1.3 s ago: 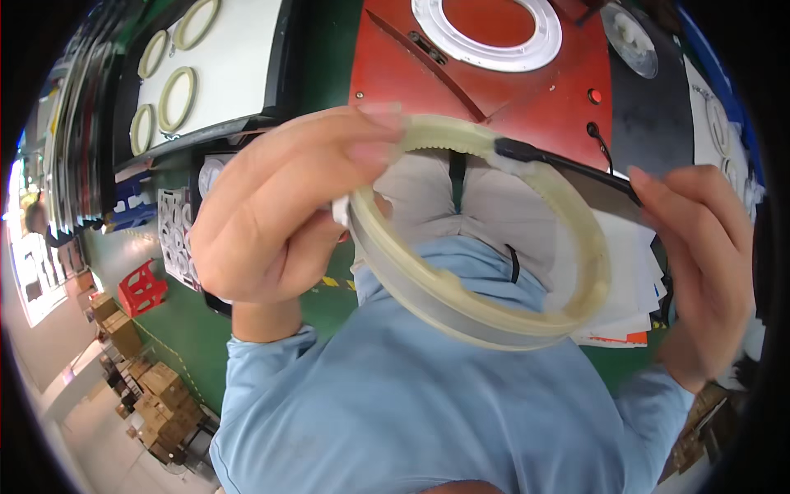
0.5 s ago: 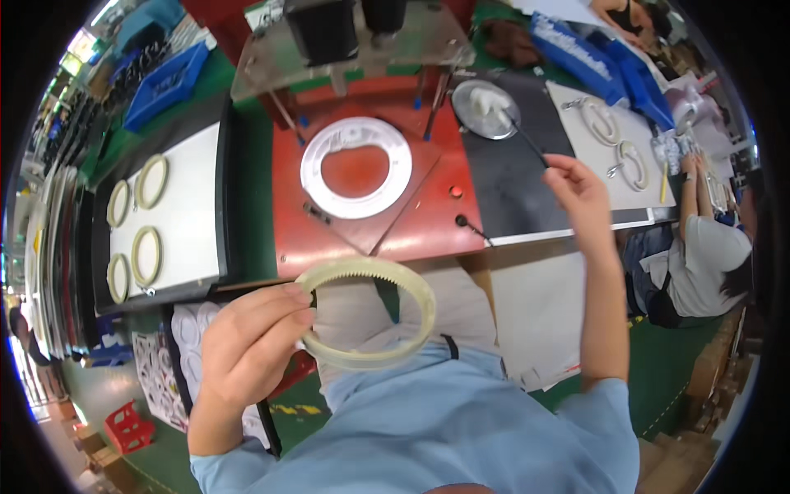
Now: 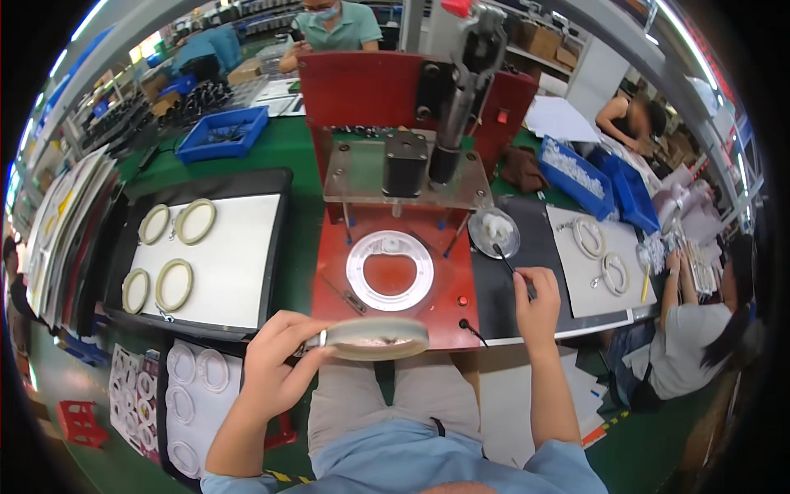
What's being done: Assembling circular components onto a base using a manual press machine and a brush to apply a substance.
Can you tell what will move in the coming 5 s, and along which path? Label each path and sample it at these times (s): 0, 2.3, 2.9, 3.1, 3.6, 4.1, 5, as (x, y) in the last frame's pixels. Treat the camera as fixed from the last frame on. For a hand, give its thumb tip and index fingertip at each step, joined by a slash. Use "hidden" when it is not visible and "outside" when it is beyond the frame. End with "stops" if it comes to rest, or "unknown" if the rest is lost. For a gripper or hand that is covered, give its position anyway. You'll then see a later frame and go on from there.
beige toothed ring with strap: (374, 338) (388, 252) (382, 238) (394, 251) stops
black brush: (513, 270) (496, 281) stops
left hand: (325, 351)/(326, 327) (415, 269)/(402, 245) (427, 261)/(416, 237) (409, 275)/(402, 251) (327, 306)/(309, 278) (330, 305)/(314, 282) (381, 304)/(380, 297)

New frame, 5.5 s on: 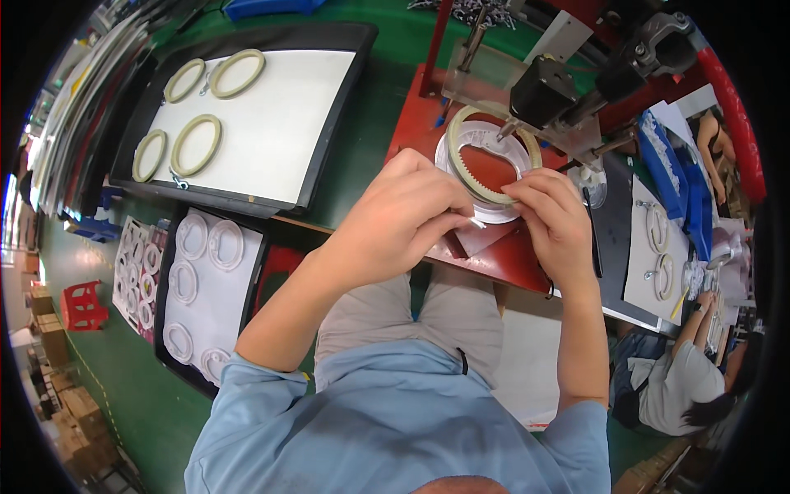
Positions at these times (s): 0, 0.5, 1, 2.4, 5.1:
beige toothed ring with strap: (494, 156) (494, 152) (492, 152) (493, 169) (455, 256)
white circular base: (486, 172) (486, 172) (486, 172) (486, 172) (443, 234)
left hand: (456, 223)/(462, 214) (446, 196)/(450, 188) (443, 205)/(452, 195) (460, 158)/(460, 137) (469, 296)/(467, 249)
right hand: (518, 207)/(515, 191) (500, 199)/(501, 182) (500, 200)/(501, 182) (483, 213)/(481, 195) unknown

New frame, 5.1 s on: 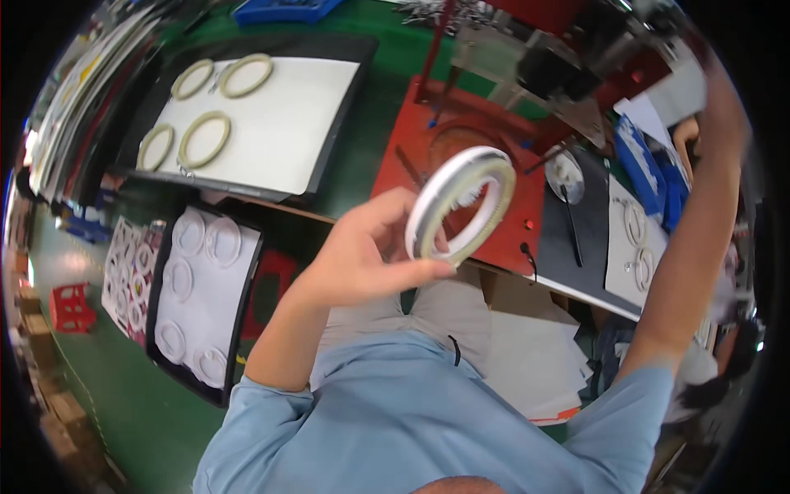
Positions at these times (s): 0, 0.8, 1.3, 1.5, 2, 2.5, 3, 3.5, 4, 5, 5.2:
beige toothed ring with strap: (467, 210) (437, 187) (472, 211) (522, 241) (606, 272) (621, 287) stops
white circular base: (454, 201) (434, 188) (469, 211) (519, 240) (605, 272) (621, 287) stops
white circular base: (211, 364) (211, 364) (211, 364) (211, 364) hidden hidden hidden hidden hidden (207, 353) (209, 301)
left hand: (469, 272)/(467, 231) (427, 231)/(421, 212) (451, 252)/(448, 233) (493, 281)/(496, 259) (483, 237)/(471, 228) outside (171, 461)/(139, 454) outside (175, 239)/(175, 234) (217, 330)/(205, 344) (198, 297)/(201, 297)

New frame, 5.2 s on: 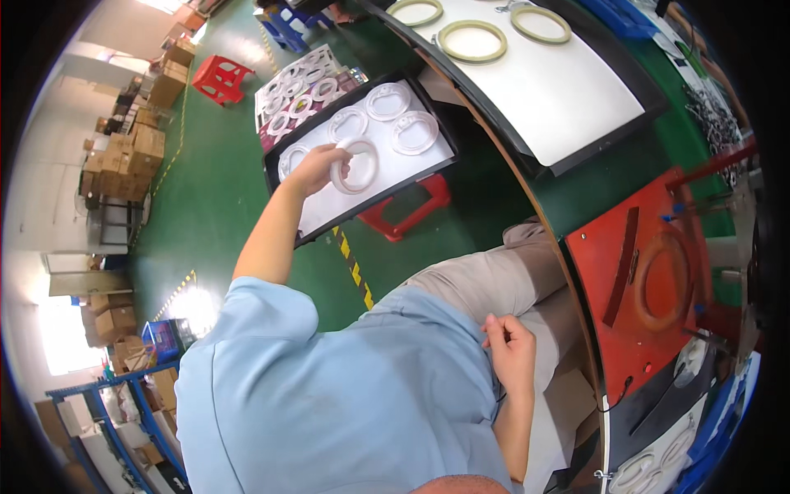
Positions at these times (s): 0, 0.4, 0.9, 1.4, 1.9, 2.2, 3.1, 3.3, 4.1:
white circular base: (354, 165) (504, 145) (663, 281) stops
beige toothed ring with strap: (541, 25) (541, 25) (541, 25) (541, 25) (539, 31) (546, 54) (595, 331) (592, 355) (595, 331)
left hand: (346, 154)/(347, 156) (497, 192)/(544, 117) (644, 345)/(677, 333) (562, 68)/(567, 50) (518, 22)/(524, 10) (524, 27)/(526, 27) (550, 288)/(588, 266) (534, 313)/(568, 294) (564, 297)/(587, 285)
right hand: (489, 317)/(486, 332) (480, 319)/(479, 330) (472, 321)/(474, 330) (617, 316)/(655, 301) (492, 347)/(500, 335) (482, 332)/(485, 323) (617, 352)/(650, 313) (608, 370)/(657, 350) (654, 406)/(659, 409)

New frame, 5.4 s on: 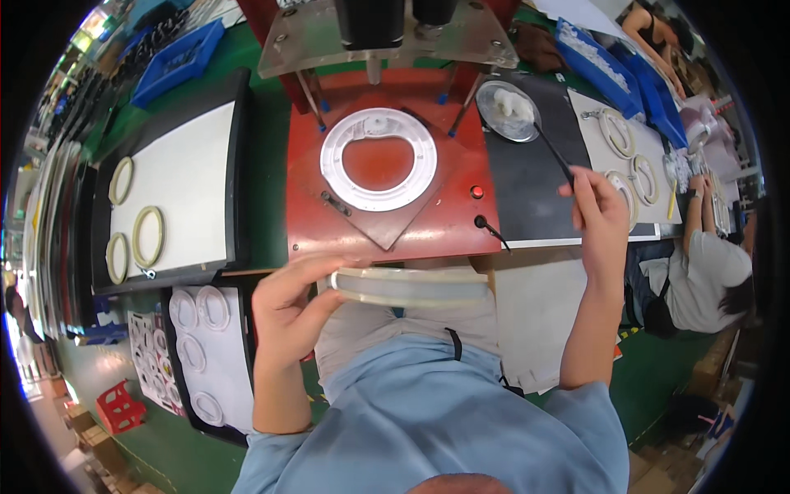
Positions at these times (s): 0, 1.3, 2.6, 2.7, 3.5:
black brush: (557, 157) (490, 268) (537, 163) (537, 164) (523, 162)
beige toothed ring with strap: (410, 288) (376, 320) (348, 250) (349, 239) (366, 134)
left hand: (346, 292)/(346, 259) (301, 308)/(307, 284) (299, 271)/(290, 240) (302, 256)/(294, 227) (352, 154)/(332, 158)
right hand: (577, 175)/(565, 169) (551, 298)/(527, 261) (545, 173)/(545, 167) (534, 174)/(535, 170) (383, 177)/(394, 163)

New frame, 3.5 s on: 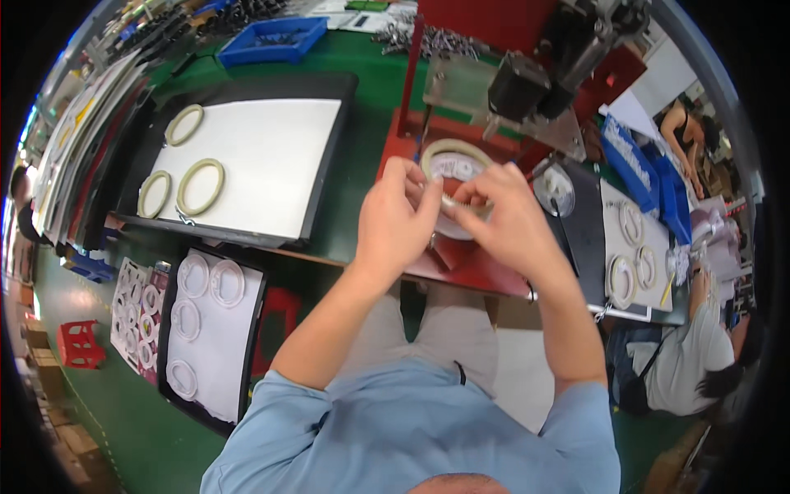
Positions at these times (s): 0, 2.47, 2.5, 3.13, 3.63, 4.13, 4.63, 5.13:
beige toothed ring with strap: (459, 175) (465, 199) (514, 188) (463, 180) (463, 180) (463, 180) (464, 178) (463, 185)
left hand: (437, 187)/(419, 185) (470, 235)/(468, 197) (470, 223)/(465, 187) (420, 231)/(430, 198) (380, 241)/(365, 200) (382, 236)/(370, 200) (451, 229)/(452, 218) (436, 233)/(440, 226)

